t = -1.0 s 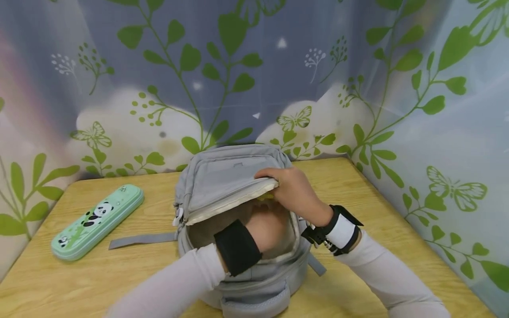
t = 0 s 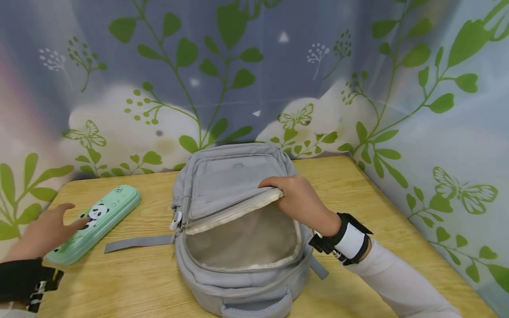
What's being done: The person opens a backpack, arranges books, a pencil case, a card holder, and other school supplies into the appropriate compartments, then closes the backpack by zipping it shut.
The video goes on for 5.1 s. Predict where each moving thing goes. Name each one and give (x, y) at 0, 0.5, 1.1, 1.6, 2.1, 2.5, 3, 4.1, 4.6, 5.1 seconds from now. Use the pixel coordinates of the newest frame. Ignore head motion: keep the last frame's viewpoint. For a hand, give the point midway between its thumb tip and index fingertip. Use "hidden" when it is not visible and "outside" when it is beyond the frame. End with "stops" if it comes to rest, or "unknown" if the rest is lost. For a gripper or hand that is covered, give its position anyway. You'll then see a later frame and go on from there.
mint green panda pencil case: (95, 223) (100, 227) (135, 281) (215, 246) (220, 223) (220, 240) hidden hidden hidden hidden
left hand: (94, 210) (97, 227) (120, 264) (205, 251) (216, 214) (215, 236) (176, 233) (191, 281) (242, 282) (238, 277)
right hand: (262, 191) (260, 192) (260, 190) (260, 189) (258, 188) (258, 193) (263, 239) (215, 232) (217, 233) (239, 281)

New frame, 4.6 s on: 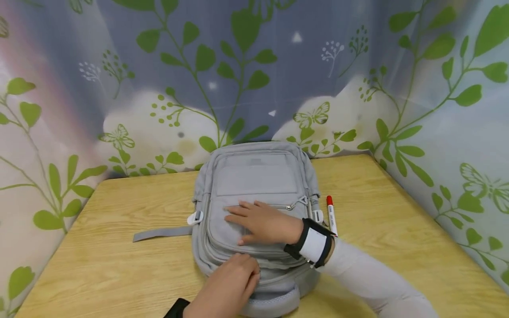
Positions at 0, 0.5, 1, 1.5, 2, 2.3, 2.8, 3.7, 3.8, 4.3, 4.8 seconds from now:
left hand: (257, 274) (253, 270) (244, 258) (252, 252) (253, 252) (254, 255) (254, 257) (256, 256) (257, 252) (265, 200) (263, 196)
right hand: (234, 228) (254, 273) (259, 275) (276, 272) (320, 251) (330, 223) (314, 185) (312, 195) (313, 196) (320, 210) (321, 241)

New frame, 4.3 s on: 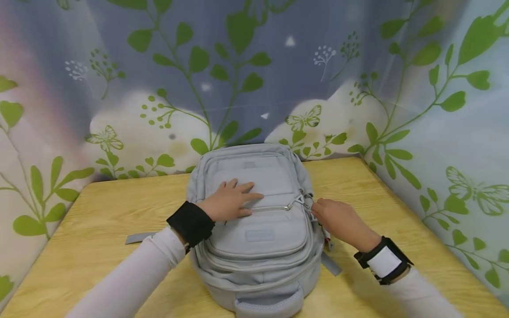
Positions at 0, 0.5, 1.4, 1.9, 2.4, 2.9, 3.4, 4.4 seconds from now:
left hand: (257, 203) (255, 199) (252, 211) (253, 261) (247, 268) (227, 257) (193, 218) (237, 222)
right hand: (312, 213) (313, 244) (250, 262) (254, 258) (260, 252) (269, 252) (271, 254) (268, 216)

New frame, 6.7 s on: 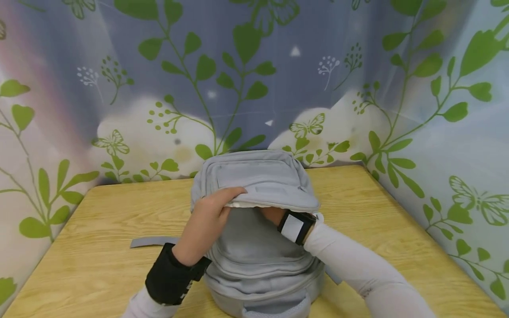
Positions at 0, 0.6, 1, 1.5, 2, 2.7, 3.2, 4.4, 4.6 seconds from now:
left hand: (242, 193) (239, 210) (238, 240) (208, 212) (212, 217) (224, 259) (261, 268) (261, 265) (255, 257)

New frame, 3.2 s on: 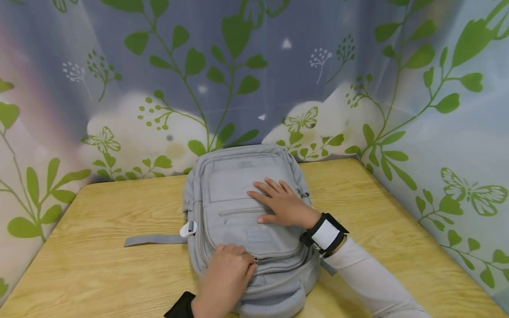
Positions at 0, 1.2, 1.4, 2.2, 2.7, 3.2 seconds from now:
left hand: (253, 263) (252, 260) (247, 252) (243, 251) stops
right hand: (254, 204) (254, 267) (257, 267) (308, 247) (308, 202) (297, 191)

